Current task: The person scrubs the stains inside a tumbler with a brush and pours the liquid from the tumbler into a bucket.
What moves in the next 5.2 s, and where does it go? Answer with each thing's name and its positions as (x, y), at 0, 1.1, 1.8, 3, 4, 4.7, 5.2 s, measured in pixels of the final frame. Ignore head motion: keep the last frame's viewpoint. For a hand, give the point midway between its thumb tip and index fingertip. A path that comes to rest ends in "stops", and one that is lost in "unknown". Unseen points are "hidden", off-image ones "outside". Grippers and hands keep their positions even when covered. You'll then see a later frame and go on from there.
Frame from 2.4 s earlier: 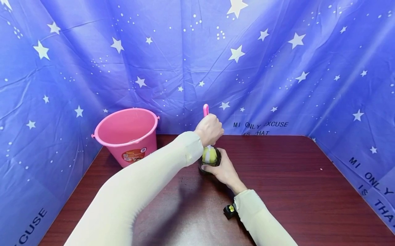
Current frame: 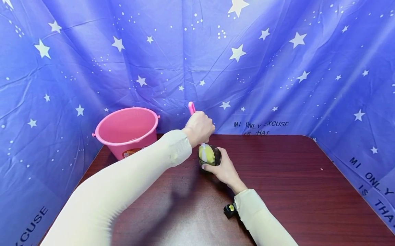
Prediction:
sponge brush with pink handle: (201, 137) (194, 138) (191, 139) (188, 141) (181, 145) (177, 153) (175, 156)
left hand: (210, 134) (202, 135) (197, 143) (193, 144) (186, 147) (181, 155) (180, 159)

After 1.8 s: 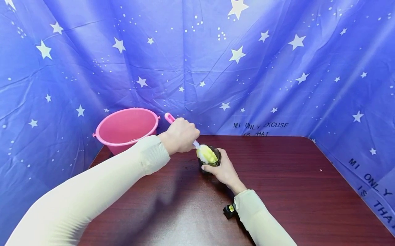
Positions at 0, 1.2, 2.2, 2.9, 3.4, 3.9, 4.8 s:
sponge brush with pink handle: (191, 139) (188, 142) (181, 146) (177, 153) (175, 157) (175, 157) (170, 162)
left hand: (197, 144) (193, 144) (186, 148) (181, 155) (180, 160) (181, 160) (174, 165)

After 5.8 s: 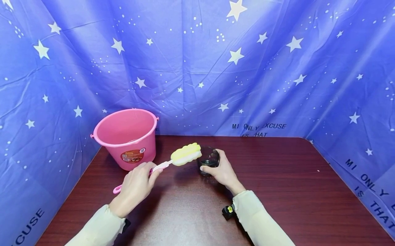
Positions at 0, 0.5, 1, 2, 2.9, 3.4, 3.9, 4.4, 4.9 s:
sponge brush with pink handle: (159, 167) (155, 169) (152, 171) (151, 176) (152, 177) (153, 180) (154, 180) (155, 183) (154, 184)
left hand: (163, 172) (158, 174) (156, 176) (155, 180) (157, 180) (156, 185) (156, 186) stops

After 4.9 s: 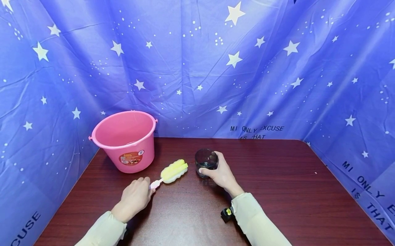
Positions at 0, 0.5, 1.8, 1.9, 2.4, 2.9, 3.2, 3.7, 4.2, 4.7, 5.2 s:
left hand: (155, 191) (155, 189) (134, 168) (132, 166) (124, 160) (118, 155) (115, 152) (112, 150) (111, 149) (112, 146) (114, 146)

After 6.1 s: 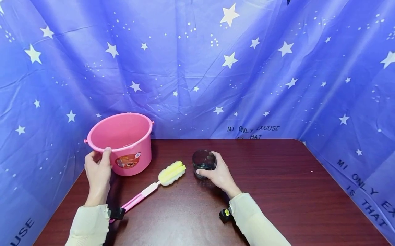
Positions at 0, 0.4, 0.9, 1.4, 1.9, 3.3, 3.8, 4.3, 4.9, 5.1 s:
dark glass tumbler: (204, 163) (204, 163) (204, 163) (205, 162) (205, 162) (205, 156) (200, 152) (196, 148) (191, 146) (190, 145)
right hand: (209, 162) (209, 161) (209, 162) (210, 160) (210, 160) (210, 153) (205, 150) (200, 147) (196, 145) (194, 145)

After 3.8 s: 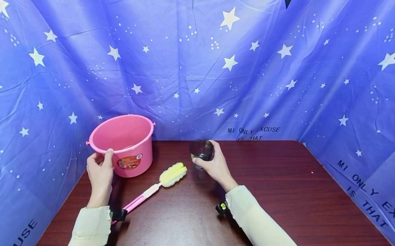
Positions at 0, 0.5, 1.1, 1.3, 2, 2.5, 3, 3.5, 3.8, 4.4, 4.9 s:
dark glass tumbler: (201, 153) (197, 149) (192, 147) (191, 146) (187, 143) (184, 141) (180, 138) (177, 135) (175, 133) (170, 129) (165, 130)
right hand: (206, 151) (201, 148) (197, 146) (195, 146) (190, 142) (188, 140) (185, 137) (182, 135) (180, 133) (175, 129) (170, 128)

